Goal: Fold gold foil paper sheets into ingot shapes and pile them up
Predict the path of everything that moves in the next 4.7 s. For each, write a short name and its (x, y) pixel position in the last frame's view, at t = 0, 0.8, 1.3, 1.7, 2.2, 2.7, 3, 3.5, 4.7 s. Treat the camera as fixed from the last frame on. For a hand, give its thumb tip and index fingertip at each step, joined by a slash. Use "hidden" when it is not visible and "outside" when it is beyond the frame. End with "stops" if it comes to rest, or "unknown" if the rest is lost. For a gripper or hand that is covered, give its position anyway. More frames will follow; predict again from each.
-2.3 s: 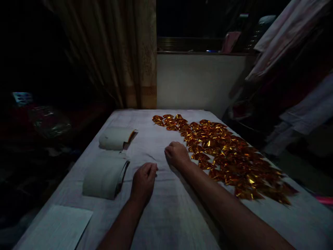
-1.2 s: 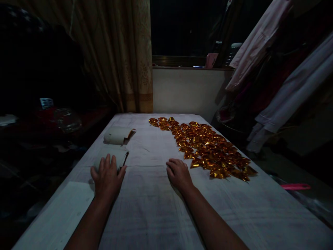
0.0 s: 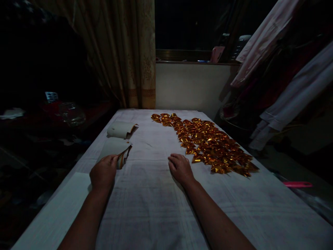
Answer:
gold foil paper sheet: (114, 149) (114, 148) (152, 176) (151, 172) (152, 173) (153, 174) (156, 168) (154, 165) (152, 173)
left hand: (115, 156)/(115, 157) (115, 154)/(115, 155) (145, 162)/(143, 156) stops
right hand: (170, 162)/(166, 158) (170, 162)/(166, 158) (173, 159)/(169, 154) (168, 163)/(164, 157) (164, 165)/(161, 161) (167, 162)/(163, 162) (171, 159)/(167, 158) (166, 169)/(163, 170) (156, 168)/(156, 165)

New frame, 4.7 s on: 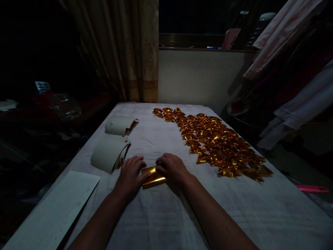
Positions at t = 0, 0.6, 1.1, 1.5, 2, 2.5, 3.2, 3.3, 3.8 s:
gold foil paper sheet: (153, 176) (157, 168) (160, 154) stops
left hand: (147, 171)/(146, 168) (153, 162)/(151, 161) (156, 148)/(153, 146) (155, 146)/(151, 146) (155, 145)/(151, 148) stops
right hand: (157, 168)/(157, 165) (161, 162)/(162, 162) (163, 149)/(163, 150) (165, 146)/(166, 150) (166, 145)/(165, 151) (166, 144)/(167, 152) stops

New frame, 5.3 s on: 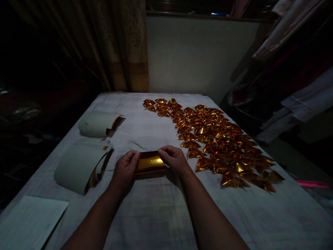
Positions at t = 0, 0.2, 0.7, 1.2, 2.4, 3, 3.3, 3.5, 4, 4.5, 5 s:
gold foil paper sheet: (150, 162) (151, 163) (151, 163) (152, 164) (151, 164) (154, 164) (152, 164) (151, 164) (143, 166) (151, 165) (150, 163)
left hand: (141, 153)/(140, 160) (141, 152)/(140, 160) (140, 156)/(140, 152) (144, 163)/(147, 162) (147, 169)/(148, 163) (152, 169)/(148, 163) (139, 173)/(146, 161) (134, 174)/(145, 159) (135, 175)/(145, 163) (146, 167)/(151, 160) (156, 183)/(152, 161)
right hand: (158, 151)/(158, 155) (158, 151)/(159, 156) (158, 152)/(158, 157) (159, 154)/(160, 157) (158, 171)/(159, 167) (167, 171)/(165, 170) (168, 171)/(166, 170) (168, 171)/(166, 171) (146, 159)/(146, 148) (157, 163)/(157, 151) (156, 163)/(157, 151)

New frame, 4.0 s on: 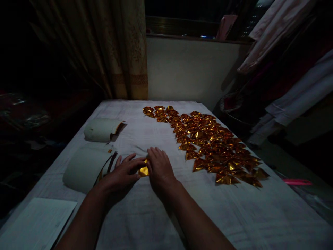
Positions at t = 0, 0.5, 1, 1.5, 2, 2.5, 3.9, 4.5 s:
gold foil paper sheet: (145, 168) (153, 166) (151, 165) (147, 167) (151, 165) stops
left hand: (138, 176)/(146, 165) (148, 168)/(152, 162) (157, 183)/(153, 163) (147, 179)/(146, 165) (148, 177)/(149, 179) (146, 174)/(147, 175) (142, 170)/(141, 169) (160, 188)/(160, 173)
right hand: (148, 161)/(147, 151) (157, 165)/(157, 153) (157, 165)/(157, 153) (154, 177)/(149, 164) (155, 180)/(152, 171) (160, 172)/(156, 170) (162, 166)/(164, 169) (162, 166)/(164, 169)

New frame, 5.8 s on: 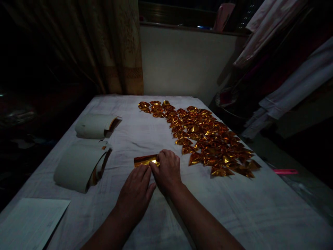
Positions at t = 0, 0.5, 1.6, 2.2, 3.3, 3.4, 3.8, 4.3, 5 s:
gold foil paper sheet: (147, 161) (148, 162) (146, 164) (147, 164) (145, 178) (145, 184) (144, 179) (159, 171) (158, 172)
left hand: (154, 182)/(153, 168) (157, 180)/(158, 167) (138, 183)/(142, 171) (133, 176)/(135, 172) (135, 169)/(133, 162) (136, 169)/(134, 158) (138, 169)/(131, 150) (163, 192)/(164, 181) (155, 187)/(161, 185)
right hand: (152, 162)/(156, 160) (161, 161)/(159, 159) (150, 181)/(148, 166) (157, 179)/(156, 164) (162, 167)/(161, 153) (155, 166)/(153, 153) (153, 174)/(146, 156) (168, 170)/(169, 152) (167, 170)/(164, 171)

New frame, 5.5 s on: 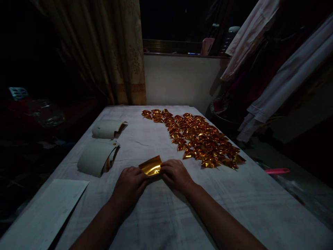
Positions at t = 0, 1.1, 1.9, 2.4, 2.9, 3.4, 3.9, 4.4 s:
left hand: (147, 181)/(148, 180) (147, 176)/(144, 181) (149, 180)/(156, 177) (141, 183)/(146, 186) (140, 172)/(144, 167) (139, 173)/(145, 168) (141, 174)/(145, 169) (140, 179)/(149, 172)
right hand: (161, 173)/(159, 172) (160, 166)/(165, 169) (161, 167)/(165, 165) (166, 164)/(166, 164) (162, 167)/(160, 158) (162, 166)/(160, 162) (165, 173)/(158, 165) (165, 174)/(160, 172)

